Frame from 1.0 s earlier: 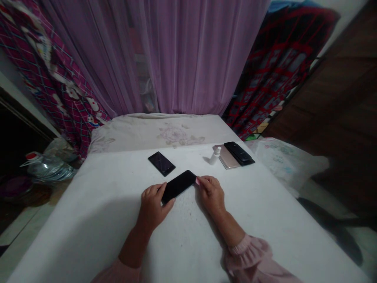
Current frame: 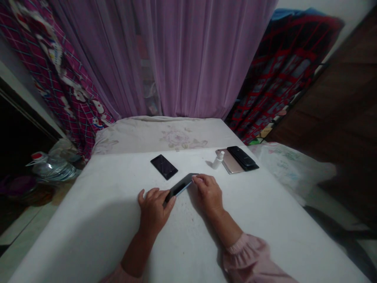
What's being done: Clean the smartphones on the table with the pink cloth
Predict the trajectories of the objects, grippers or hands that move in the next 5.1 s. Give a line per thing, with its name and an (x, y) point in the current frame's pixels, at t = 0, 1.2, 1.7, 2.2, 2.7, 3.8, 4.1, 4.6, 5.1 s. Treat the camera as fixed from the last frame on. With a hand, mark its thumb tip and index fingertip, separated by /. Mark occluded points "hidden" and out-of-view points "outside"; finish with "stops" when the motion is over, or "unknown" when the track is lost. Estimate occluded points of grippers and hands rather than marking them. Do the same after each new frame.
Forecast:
black smartphone with silver-blue back: (180, 187) (183, 185) (184, 185) (187, 191) (190, 195) (186, 196) (185, 195) (182, 181) (182, 180)
small pink cloth: (193, 180) (188, 188) (188, 189) (203, 185) (203, 170) (194, 179) (184, 185) (198, 190) (186, 187)
left hand: (172, 197)/(171, 194) (174, 196)/(175, 199) (180, 197)/(177, 202) (184, 202)/(178, 203) (186, 209)/(179, 205) (181, 209)/(177, 199) (181, 207)/(177, 197) (173, 188)/(171, 195) (172, 186)/(172, 192)
right hand: (197, 184)/(190, 179) (192, 192)/(186, 181) (191, 194)/(188, 180) (206, 188)/(204, 179) (206, 170)/(203, 168) (193, 185)/(189, 184) (186, 186)/(183, 186) (202, 189)/(201, 177) (188, 189)/(185, 179)

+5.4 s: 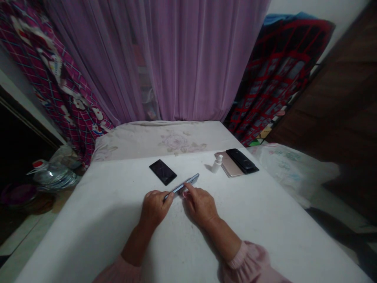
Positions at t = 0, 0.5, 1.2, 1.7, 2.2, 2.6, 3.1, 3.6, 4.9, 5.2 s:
black smartphone with silver-blue back: (182, 186) (183, 188) (188, 198) (182, 197) (183, 198) (183, 198) (190, 193) (191, 192) (182, 182) (183, 188)
small pink cloth: (185, 193) (188, 198) (203, 185) (198, 184) (188, 186) (189, 186) (202, 181) stops
left hand: (172, 193)/(172, 197) (173, 195)/(173, 198) (180, 210)/(177, 196) (174, 211)/(169, 197) (174, 211)/(170, 197) (174, 211)/(169, 197) (187, 202)/(182, 188) (189, 200)/(184, 187) (180, 186)/(175, 175) (182, 195)/(178, 176)
right hand: (188, 195)/(185, 185) (191, 197)/(188, 184) (207, 188)/(204, 182) (193, 192)/(188, 185) (189, 193)/(183, 188) (192, 191)/(186, 187) (205, 182)/(201, 178) stops

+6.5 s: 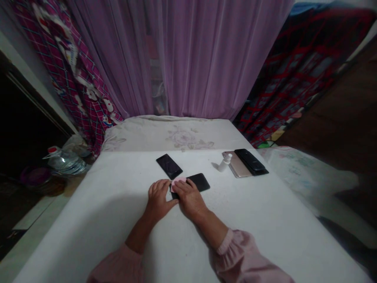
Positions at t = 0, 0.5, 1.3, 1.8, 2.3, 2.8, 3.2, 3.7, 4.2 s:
small pink cloth: (177, 185) (176, 185) (180, 192) (179, 192) (209, 188) (204, 183) (182, 186) (193, 186) (211, 187)
left hand: (175, 198)/(172, 183) (175, 198)/(173, 183) (173, 199)/(174, 183) (173, 198)/(174, 183) (174, 199)/(173, 183) (175, 199)/(173, 182) (176, 199)/(174, 184) (180, 201)/(178, 183) (177, 181)/(178, 180)
right hand: (180, 195)/(172, 186) (175, 195)/(169, 187) (181, 204)/(173, 197) (180, 204)/(173, 198) (217, 196)/(206, 188) (212, 190)/(202, 182) (184, 193)/(177, 186) (197, 194)/(188, 187) (219, 188)/(211, 182)

